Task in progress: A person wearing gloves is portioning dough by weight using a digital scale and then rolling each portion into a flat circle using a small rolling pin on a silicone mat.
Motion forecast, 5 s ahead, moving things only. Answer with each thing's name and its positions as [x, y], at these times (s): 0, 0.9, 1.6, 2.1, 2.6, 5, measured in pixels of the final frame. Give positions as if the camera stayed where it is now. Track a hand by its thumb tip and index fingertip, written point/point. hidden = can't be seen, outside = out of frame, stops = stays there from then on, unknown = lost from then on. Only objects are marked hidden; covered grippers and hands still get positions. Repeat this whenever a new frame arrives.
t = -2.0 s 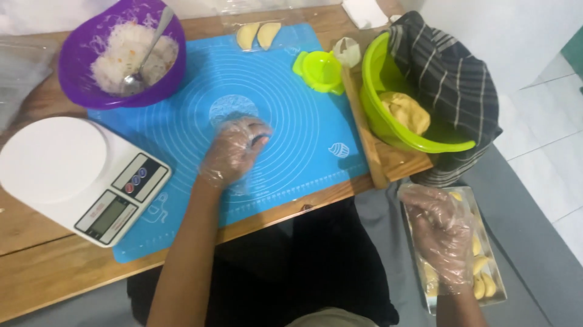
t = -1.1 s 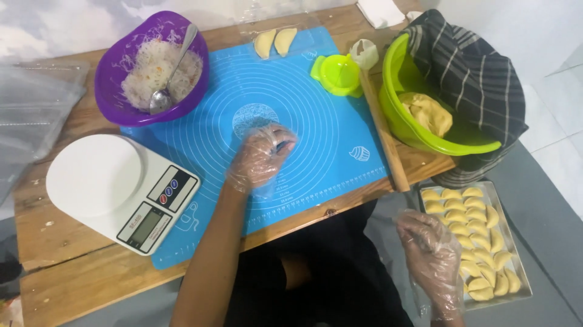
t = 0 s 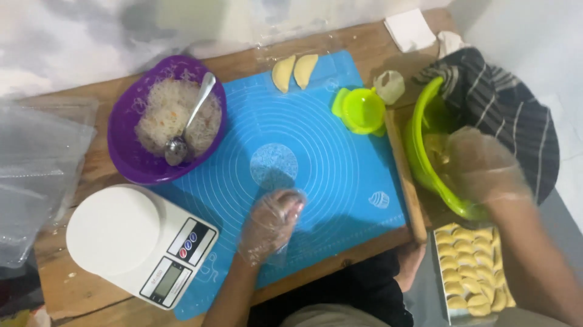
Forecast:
left hand: [292, 210]/[296, 197] [300, 202]/[301, 197] [298, 203]/[301, 196] [304, 203]/[302, 195] [288, 197]/[287, 195] outside
right hand: [439, 159]/[445, 152] [436, 152]/[433, 154] [438, 158]/[431, 156] [474, 263]/[473, 275] [526, 274]/[523, 282] [450, 172]/[448, 154]

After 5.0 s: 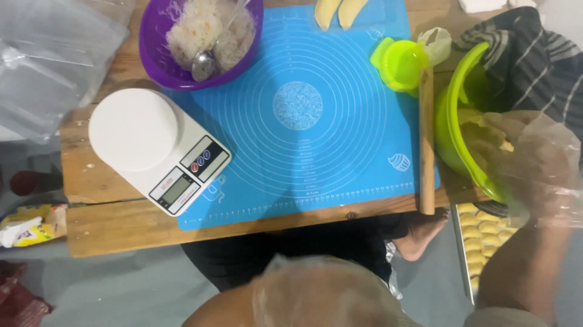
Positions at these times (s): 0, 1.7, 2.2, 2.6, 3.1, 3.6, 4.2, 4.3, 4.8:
small yellow dough piece: hidden hidden [515, 158] [478, 158] [375, 158] [320, 124] [320, 123] [323, 124] [447, 120]
large lime green bowl: [487, 127] [483, 145] [484, 147] [497, 141] [483, 136] stops
left hand: [434, 324]/[437, 292] [491, 176]/[480, 147] [490, 167]/[480, 157] [493, 138]/[506, 139] [327, 69]/[340, 62] [305, 76]/[315, 67] [307, 83]/[316, 78] [311, 84]/[317, 78] [316, 101]/[323, 90]
right hand: [491, 140]/[494, 122] [497, 135]/[484, 144] [521, 154]/[515, 151] unknown

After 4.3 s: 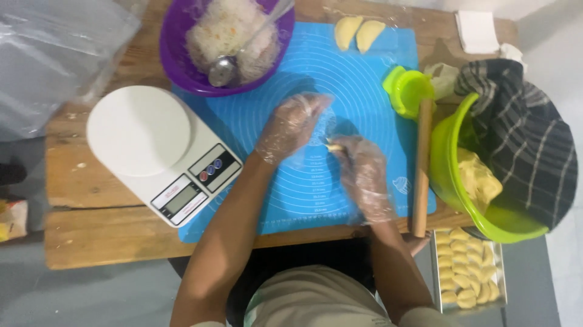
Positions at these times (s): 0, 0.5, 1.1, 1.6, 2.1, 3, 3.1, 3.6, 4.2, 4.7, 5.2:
small yellow dough piece: [333, 147] [465, 164] [473, 171] hidden hidden hidden hidden hidden hidden hidden hidden
left hand: [329, 107]/[335, 103] [328, 123]/[336, 113] [329, 120]/[338, 111] [346, 135]/[346, 110] [357, 174]/[360, 153] [228, 193]/[226, 193] [156, 161]/[151, 172] [101, 143]/[84, 118] [100, 141]/[86, 120] [89, 145]/[97, 128] [81, 143]/[98, 163]
right hand: [333, 150]/[333, 141] [451, 164]/[464, 156] [471, 182]/[472, 164] [462, 224]/[460, 213] [416, 242]/[408, 228] [298, 201]/[285, 202] [253, 180]/[248, 178] [219, 181]/[198, 173] [224, 181]/[200, 175] [223, 177]/[204, 175] [219, 176]/[200, 175]

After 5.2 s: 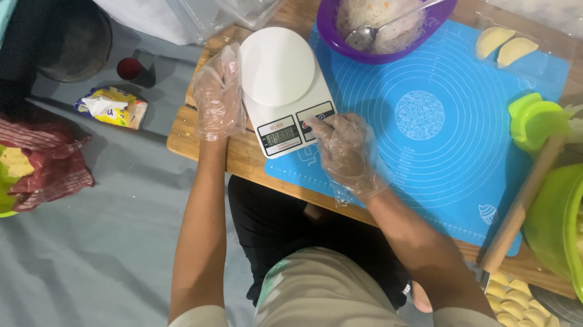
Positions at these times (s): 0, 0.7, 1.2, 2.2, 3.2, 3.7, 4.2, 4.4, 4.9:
small yellow dough piece: hidden hidden hidden hidden hidden hidden hidden [433, 242] [319, 102]
large lime green bowl: [558, 223] [558, 223] [558, 223] [558, 223] outside outside [562, 222] stops
left hand: [235, 57]/[238, 79] [235, 69]/[241, 65] [325, 134]/[348, 129] outside outside outside outside [460, 183]/[484, 177] [203, 70]/[207, 58]
right hand: [319, 128]/[308, 119] [469, 226]/[462, 214] outside [561, 227]/[554, 217] unknown

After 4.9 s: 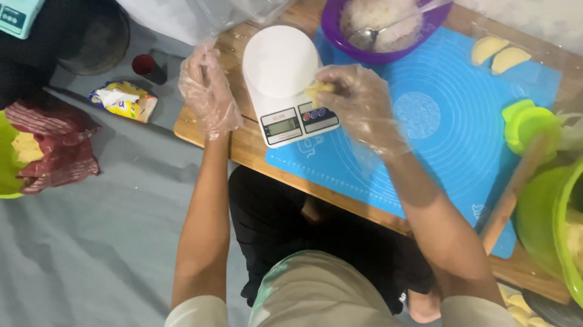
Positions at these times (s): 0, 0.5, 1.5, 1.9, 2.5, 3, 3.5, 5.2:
small yellow dough piece: [319, 91] [289, 73] [290, 70] [287, 67] [347, 77] hidden hidden hidden
left hand: [212, 56]/[217, 46] [240, 64]/[240, 47] [239, 60]/[245, 54] [240, 66]/[246, 53] [239, 64]/[244, 51] [241, 63]/[246, 51] [240, 67]/[247, 53] [242, 69]/[245, 56]
right hand: [317, 90]/[316, 80] [288, 57]/[290, 37] [472, 80]/[467, 88] [297, 72]/[278, 55] [353, 72]/[340, 61] [343, 115]/[307, 106] [306, 115]/[336, 141] [310, 118]/[337, 137]

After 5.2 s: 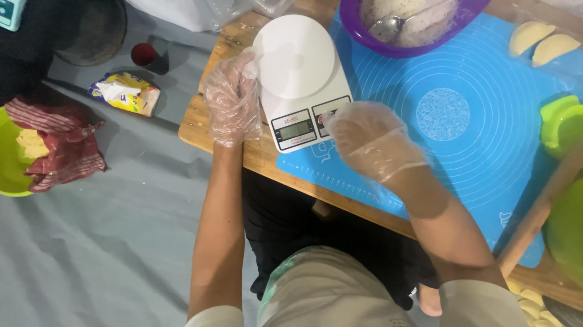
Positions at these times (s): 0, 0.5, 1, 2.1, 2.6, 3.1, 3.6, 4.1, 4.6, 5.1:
large lime green bowl: [566, 232] [566, 232] [566, 232] [566, 232] [566, 232] [566, 232] [566, 232] [566, 232] [566, 232] [582, 237]
left hand: [248, 70]/[252, 55] [248, 67]/[252, 53] [245, 70]/[253, 56] [246, 70]/[250, 56] [244, 70]/[249, 56] [235, 68]/[244, 56] [362, 160]/[364, 157] outside outside outside
right hand: [324, 123]/[353, 144] [365, 105]/[392, 100] [374, 103]/[376, 95] [347, 53]/[351, 15] [559, 93]/[514, 122] outside outside outside outside/[580, 224] outside

